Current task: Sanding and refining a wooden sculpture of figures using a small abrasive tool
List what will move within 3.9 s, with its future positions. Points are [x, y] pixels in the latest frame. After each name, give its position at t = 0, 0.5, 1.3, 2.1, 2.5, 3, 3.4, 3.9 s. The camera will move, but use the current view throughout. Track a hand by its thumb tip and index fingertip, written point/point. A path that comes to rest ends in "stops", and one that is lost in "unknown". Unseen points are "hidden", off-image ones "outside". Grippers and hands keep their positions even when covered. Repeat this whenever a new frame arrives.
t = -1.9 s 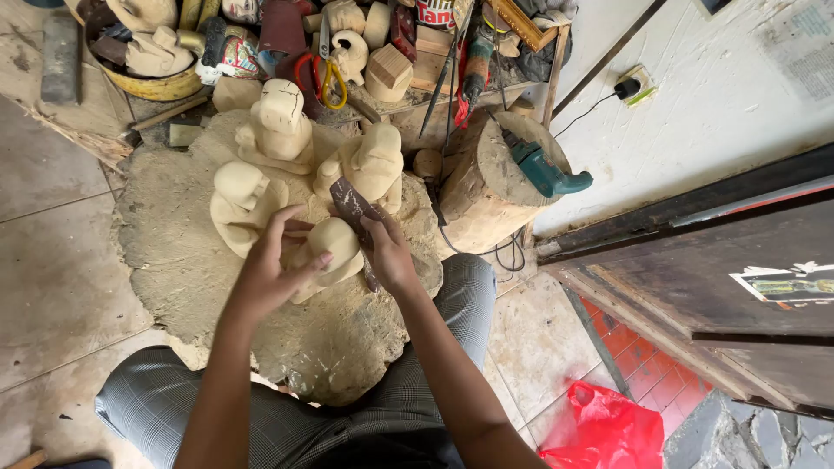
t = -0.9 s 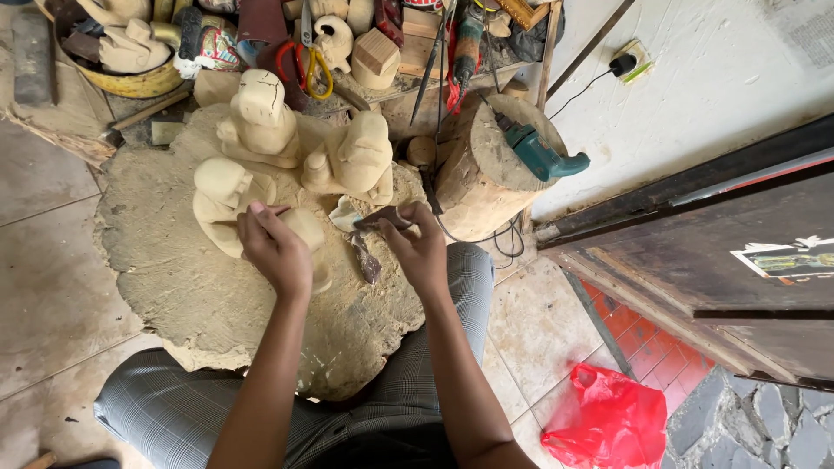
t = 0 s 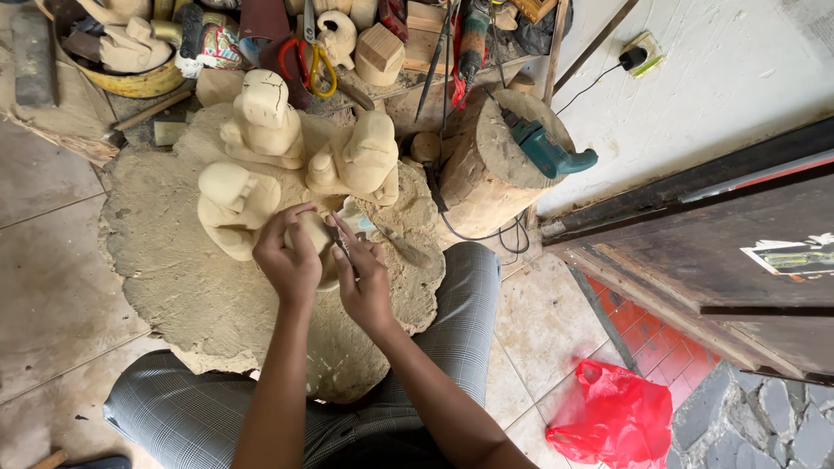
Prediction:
folded dark brown sandpaper: [339, 237] [330, 223] [327, 221] [335, 230] [339, 231] [360, 227] [337, 227] [350, 221]
left hand: [290, 216]/[313, 208] [291, 221]/[312, 210] [297, 225]/[314, 210] stops
right hand: [340, 250]/[334, 232] [332, 238]/[321, 242] [333, 234]/[325, 242] [341, 248]/[331, 256] [344, 250]/[338, 265] [366, 246]/[362, 269] [340, 235]/[330, 224] [331, 221]/[332, 220]

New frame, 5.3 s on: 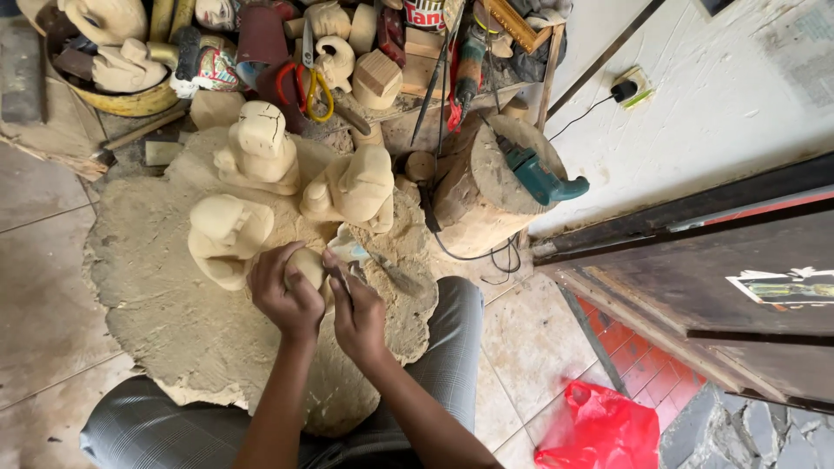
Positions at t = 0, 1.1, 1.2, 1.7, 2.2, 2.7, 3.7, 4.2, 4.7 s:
carved pale wooden figure: [306, 271] [313, 267] [316, 268] [314, 269] [316, 269] [318, 268] [322, 278] [316, 281] [310, 281]
folded dark brown sandpaper: [336, 271] [339, 271] [341, 278] [338, 258] [347, 275] [340, 254] [400, 277] [404, 282] [351, 266]
left hand: [293, 267]/[305, 242] [298, 260]/[314, 239] [297, 262]/[314, 241] [300, 262]/[314, 242] [299, 261]/[315, 239] [300, 261]/[315, 241] [303, 254]/[324, 242] [338, 279]/[318, 242] [309, 266]/[308, 244]
right hand: [327, 272]/[316, 283] [335, 277]/[324, 273] [339, 286]/[333, 268] [337, 265]/[325, 276] [342, 286]/[336, 277] [338, 256]/[328, 258] [402, 285]/[392, 307] [402, 286]/[395, 278] [341, 271]/[339, 258]

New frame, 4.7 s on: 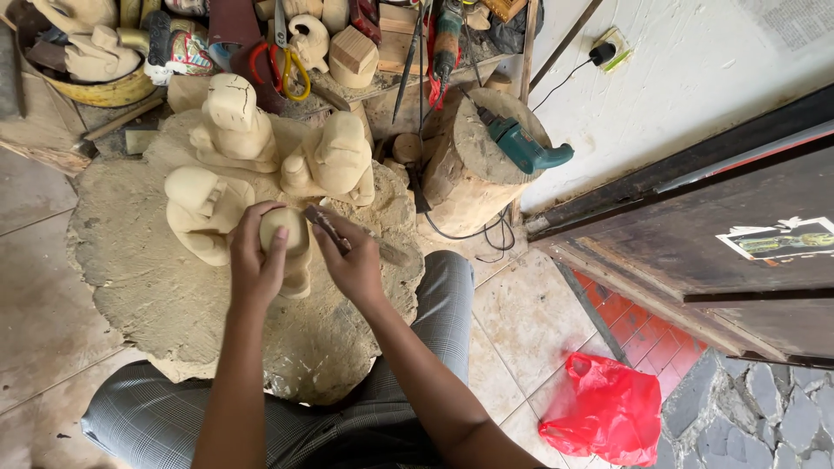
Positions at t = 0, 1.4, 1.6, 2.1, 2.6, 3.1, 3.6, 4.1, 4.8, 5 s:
carved pale wooden figure: [287, 244] [281, 227] [284, 227] [283, 226] [286, 223] [288, 224] [290, 224] [288, 226] [296, 229] [297, 231]
folded dark brown sandpaper: [326, 225] [295, 208] [300, 229] [295, 211] [300, 204] [307, 220] [304, 224] [301, 207] [313, 255] [353, 253]
right hand: [315, 230]/[313, 218] [293, 210]/[284, 214] [306, 236]/[297, 218] [299, 218]/[290, 200] [303, 215]/[300, 203] [311, 231]/[303, 211] [313, 233]/[301, 213] [303, 213]/[296, 197] [322, 262]/[312, 247] [362, 257]/[356, 275]

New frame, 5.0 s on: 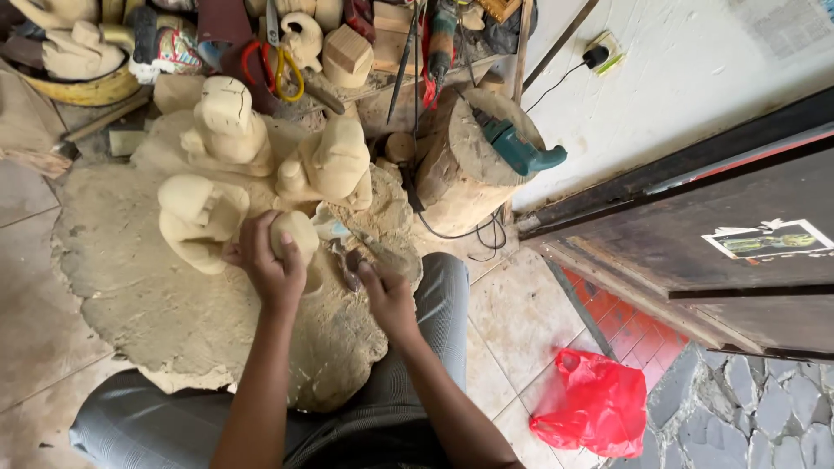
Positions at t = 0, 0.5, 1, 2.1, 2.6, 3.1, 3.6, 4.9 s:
carved pale wooden figure: [298, 242] [299, 264] [304, 254] [309, 250] [299, 250] [293, 245] stops
folded dark brown sandpaper: [356, 263] [368, 262] [357, 232] [334, 230] [322, 232] [312, 229] [303, 231] hidden
left hand: [283, 233]/[281, 214] [308, 219]/[306, 217] [296, 187]/[299, 190] [288, 192]/[308, 197] [274, 222]/[293, 217] [270, 228]/[288, 221] [265, 233]/[286, 226] [275, 238]/[289, 229]
right hand: [365, 267]/[359, 285] [378, 271]/[368, 267] [364, 234]/[357, 229] [337, 222]/[327, 236] [314, 224]/[322, 227] [305, 225]/[309, 236] [301, 226]/[313, 240] [295, 225]/[306, 229]

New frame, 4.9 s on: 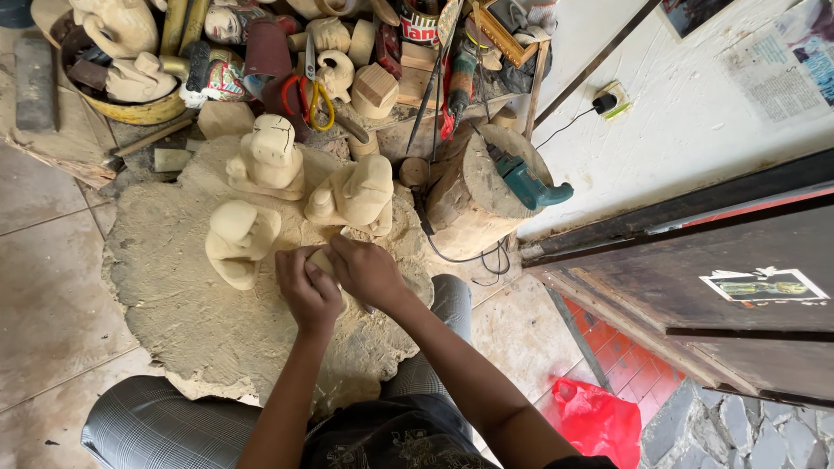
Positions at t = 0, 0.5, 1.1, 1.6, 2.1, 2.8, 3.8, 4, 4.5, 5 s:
right hand: [328, 255]/[338, 258] [327, 250]/[331, 246] [329, 252]/[330, 254] [326, 250]/[326, 254] [339, 258]/[337, 270] [340, 259]/[339, 269] [332, 252]/[329, 253] [330, 250]/[329, 252] [327, 242]/[323, 234] [357, 278]/[353, 285]

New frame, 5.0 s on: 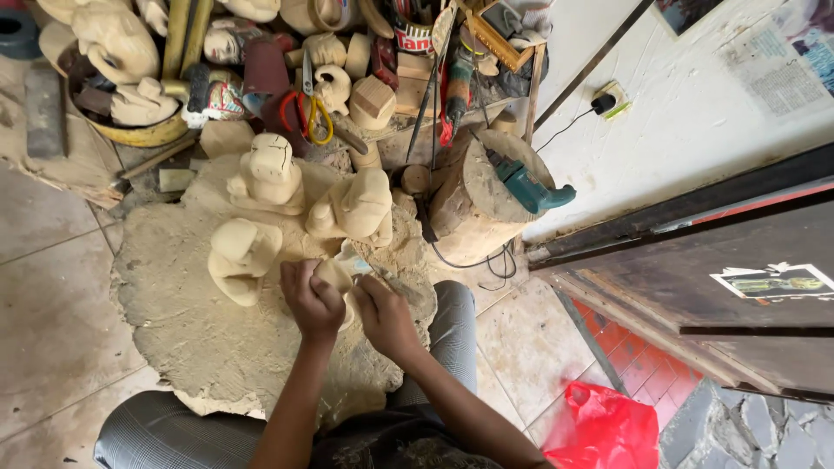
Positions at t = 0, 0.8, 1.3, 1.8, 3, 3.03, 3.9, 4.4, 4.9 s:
carved pale wooden figure: [334, 283] [321, 295] [327, 299] [325, 297] [328, 288] [329, 287] [333, 290] [330, 294] [317, 287]
folded dark brown sandpaper: hidden [386, 299] [395, 303] [377, 298] [350, 277] [351, 276] [378, 301] [379, 297] [389, 292]
left hand: [315, 278]/[325, 267] [337, 276]/[337, 266] [340, 266]/[342, 267] [339, 266]/[339, 265] [309, 261]/[330, 267] [309, 261]/[330, 267] [321, 261]/[332, 269] [352, 305]/[314, 265] [334, 301]/[287, 256]
right hand: [357, 291]/[353, 298] [388, 282]/[382, 295] [396, 286]/[391, 299] [374, 286]/[370, 288] [344, 270]/[343, 267] [345, 271]/[343, 267] [383, 283]/[380, 279] [374, 309]/[378, 290] [373, 294]/[380, 295]

